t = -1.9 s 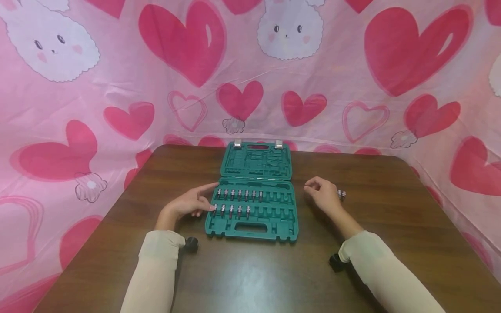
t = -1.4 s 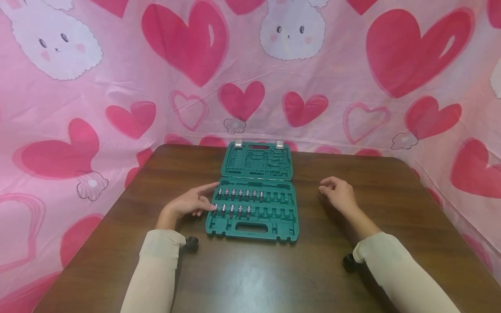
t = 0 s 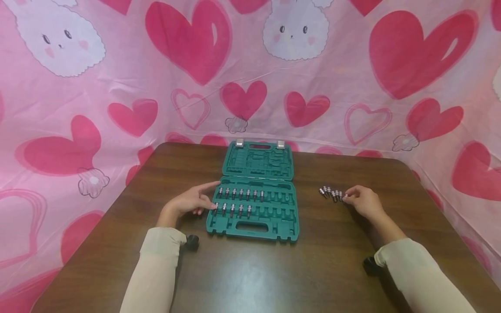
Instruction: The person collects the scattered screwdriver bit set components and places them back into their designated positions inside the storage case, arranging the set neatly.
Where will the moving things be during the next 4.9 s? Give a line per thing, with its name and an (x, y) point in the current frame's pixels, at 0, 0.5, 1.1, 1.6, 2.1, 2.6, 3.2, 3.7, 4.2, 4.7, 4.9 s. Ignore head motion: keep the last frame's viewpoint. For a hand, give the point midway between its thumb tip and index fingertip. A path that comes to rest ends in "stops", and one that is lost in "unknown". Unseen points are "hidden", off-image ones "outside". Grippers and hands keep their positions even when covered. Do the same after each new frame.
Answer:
silver screwdriver bit socket: (345, 197) (346, 199) (336, 193) (320, 192) (304, 192) (287, 191) (269, 194) (261, 199) (257, 206) stops
right hand: (348, 199) (349, 200) (339, 195) (321, 193) (305, 192) (286, 192) (269, 195) (260, 200) (256, 207) stops

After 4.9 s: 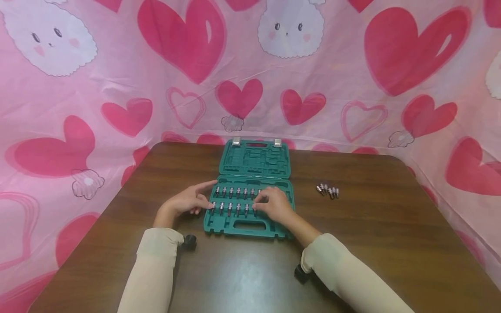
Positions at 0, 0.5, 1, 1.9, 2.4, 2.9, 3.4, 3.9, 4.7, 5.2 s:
right hand: (253, 206) (253, 207) (253, 205) (280, 192) (302, 181) (315, 178) (326, 180) (335, 184) (339, 193) (340, 194)

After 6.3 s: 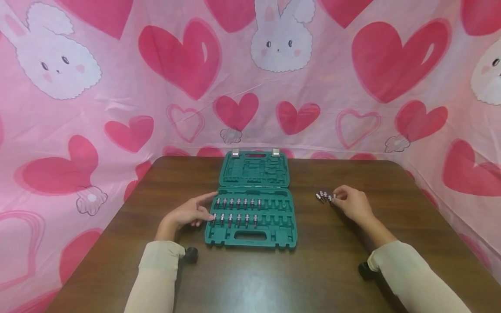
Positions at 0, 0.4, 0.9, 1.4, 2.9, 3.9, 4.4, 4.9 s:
silver screwdriver bit socket: (333, 197) (319, 195) (306, 200) (293, 201) (267, 209) (263, 217) stops
right hand: (336, 199) (321, 197) (307, 201) (293, 202) (265, 210) (261, 217) (262, 215) (264, 212)

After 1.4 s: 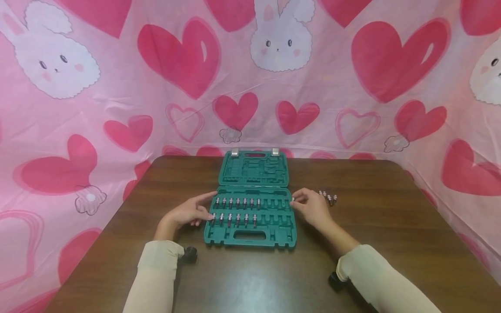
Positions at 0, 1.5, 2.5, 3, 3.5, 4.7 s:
silver screwdriver bit socket: (293, 201) (267, 209) (263, 217) stops
right hand: (293, 202) (265, 210) (261, 217) (261, 215) (264, 212) (310, 199)

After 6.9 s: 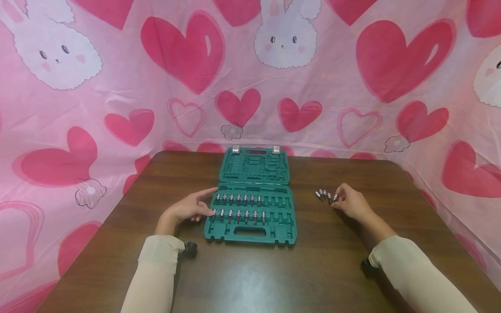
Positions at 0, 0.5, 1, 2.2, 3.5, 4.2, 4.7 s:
silver screwdriver bit socket: (335, 198) (335, 197) (325, 192) (297, 190) (274, 195) (268, 196) (266, 199)
right hand: (337, 202) (338, 200) (328, 194) (297, 191) (273, 197) (268, 197) (266, 198)

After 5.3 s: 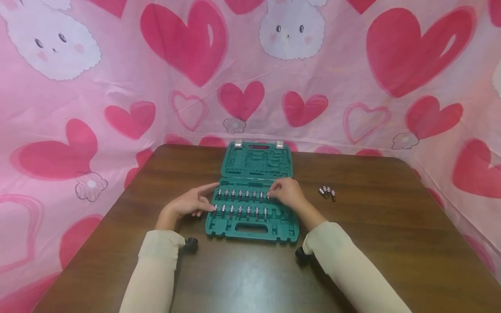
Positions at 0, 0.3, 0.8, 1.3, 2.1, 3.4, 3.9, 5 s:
right hand: (270, 194) (270, 194) (270, 192) (275, 188) (305, 184) (334, 192) stops

